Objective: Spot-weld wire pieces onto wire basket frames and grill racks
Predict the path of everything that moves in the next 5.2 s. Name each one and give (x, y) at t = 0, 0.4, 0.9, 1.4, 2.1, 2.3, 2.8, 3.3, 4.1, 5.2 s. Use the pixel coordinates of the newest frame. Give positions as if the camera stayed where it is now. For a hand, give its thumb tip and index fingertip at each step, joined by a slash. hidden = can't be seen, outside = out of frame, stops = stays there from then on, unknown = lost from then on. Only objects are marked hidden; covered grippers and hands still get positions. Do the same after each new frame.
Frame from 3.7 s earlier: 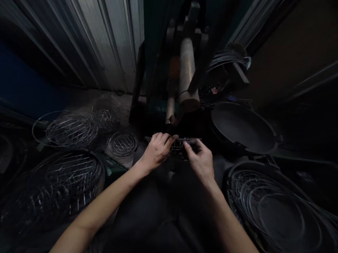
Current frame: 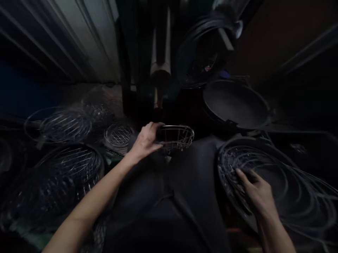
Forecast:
round wire basket frame: (173, 138) (166, 134) (153, 125) (153, 118) (154, 116) (155, 114) (167, 153) (169, 155) (172, 149) (164, 132)
small bent wire piece: hidden (171, 130) (159, 122) (158, 115) (157, 113) hidden hidden hidden hidden hidden
left hand: (161, 142)/(162, 125) (159, 139)/(161, 124) (150, 132)/(150, 118) (150, 126)/(149, 112) (150, 121)/(149, 109) (148, 123)/(148, 108) (173, 160)/(185, 141) (162, 166)/(161, 137) (159, 152)/(164, 136) (158, 139)/(160, 123)

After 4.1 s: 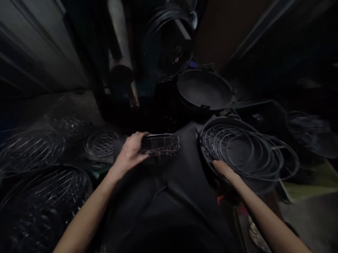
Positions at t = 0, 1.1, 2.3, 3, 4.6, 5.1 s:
round wire basket frame: (158, 145) (147, 130) (135, 118) (132, 114) (153, 142) (158, 145)
small bent wire piece: hidden (153, 125) (138, 113) (136, 111) hidden hidden
left hand: (147, 150)/(149, 134) (143, 139)/(141, 122) (132, 128)/(129, 114) (131, 122)/(127, 110) (142, 156)/(138, 134) (143, 156)/(147, 137)
right hand: (215, 165)/(212, 167) (152, 126)/(156, 129) (138, 115)/(141, 119) (135, 112)/(137, 116) (211, 160)/(207, 158) (208, 153)/(208, 152)

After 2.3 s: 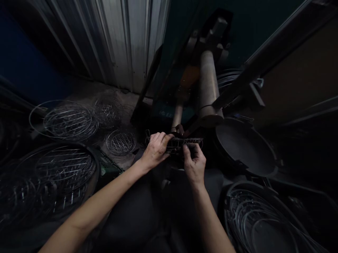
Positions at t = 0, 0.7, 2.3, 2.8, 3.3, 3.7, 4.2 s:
round wire basket frame: (177, 145) (176, 140) (183, 177) (187, 183) (186, 175) (182, 166) (177, 155)
small bent wire piece: hidden hidden hidden (241, 226) (198, 179) (185, 161) (180, 151)
left hand: (167, 150)/(173, 137) (168, 144)/(172, 132) (166, 185)/(173, 161) (166, 185)/(180, 169) (168, 175)/(185, 163) (164, 166)/(179, 155) (160, 154)/(176, 143)
right hand: (185, 145)/(184, 148) (184, 142)/(182, 144) (228, 230)/(224, 223) (241, 228)/(238, 223) (201, 183)/(199, 184) (186, 166)/(184, 166) (180, 154)/(180, 157)

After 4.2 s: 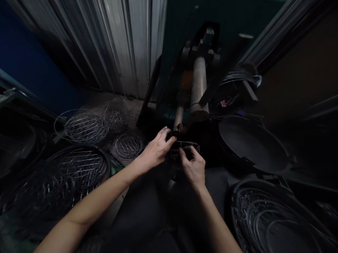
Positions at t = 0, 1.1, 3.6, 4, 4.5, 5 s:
round wire basket frame: (178, 150) (180, 139) (176, 210) (184, 222) (181, 214) (178, 208)
round wire grill rack: hidden hidden outside hidden (182, 208) (179, 205)
small bent wire piece: (181, 146) (183, 138) hidden hidden hidden hidden
left hand: (163, 151)/(177, 140) (168, 139)/(179, 130) outside unknown
right hand: (180, 148)/(181, 152) (182, 140)/(181, 143) (208, 219)/(204, 199) (194, 217)/(182, 193) (211, 197)/(206, 187) (208, 202)/(203, 192)

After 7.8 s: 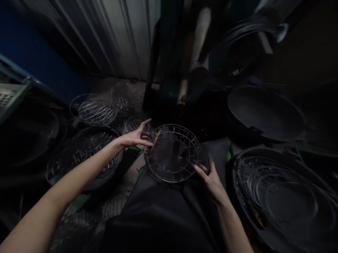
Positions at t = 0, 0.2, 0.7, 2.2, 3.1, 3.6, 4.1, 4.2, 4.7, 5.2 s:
round wire basket frame: (173, 153) (176, 156) (178, 154) (202, 133) (200, 133) (193, 138) (163, 139) (162, 135) (166, 128) (167, 130)
round wire grill rack: (173, 154) (176, 157) (179, 155) (205, 127) (203, 126) (198, 132) (163, 135) (161, 132) (165, 122) (166, 124)
left hand: (154, 145)/(152, 120) (155, 147)/(152, 121) (160, 140)/(153, 117) (185, 106)/(176, 97) (184, 105)/(172, 96) (182, 111)/(171, 100) (137, 131)/(127, 124) (135, 128)/(125, 122) (140, 118)/(129, 115) (142, 118)/(131, 117)
right hand: (197, 165)/(211, 156) (196, 166)/(212, 157) (203, 164)/(218, 155) (237, 128)/(247, 123) (233, 129)/(243, 124) unknown

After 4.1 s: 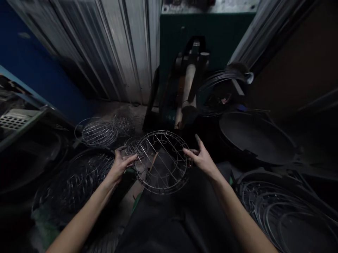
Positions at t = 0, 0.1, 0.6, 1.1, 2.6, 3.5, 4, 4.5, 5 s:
round wire basket frame: (161, 163) (159, 159) (163, 152) (165, 154) (167, 152) (160, 191) (150, 192) (185, 222) (179, 223)
round wire grill rack: (161, 160) (159, 156) (162, 147) (163, 148) (165, 146) (164, 189) (161, 188) (185, 237) (179, 236)
left hand: (136, 155)/(126, 148) (135, 152)/(125, 146) (139, 143)/(129, 140) (141, 144)/(131, 142) (142, 147)/(132, 144) (131, 189)/(137, 189) (128, 187)/(131, 185) (198, 210)/(199, 203) (180, 206)/(185, 201)
right hand: (183, 149)/(196, 136) (181, 145)/(193, 131) (182, 133)/(191, 123) (183, 131)/(189, 122) (182, 130)/(189, 120) (182, 186)/(192, 177) unknown

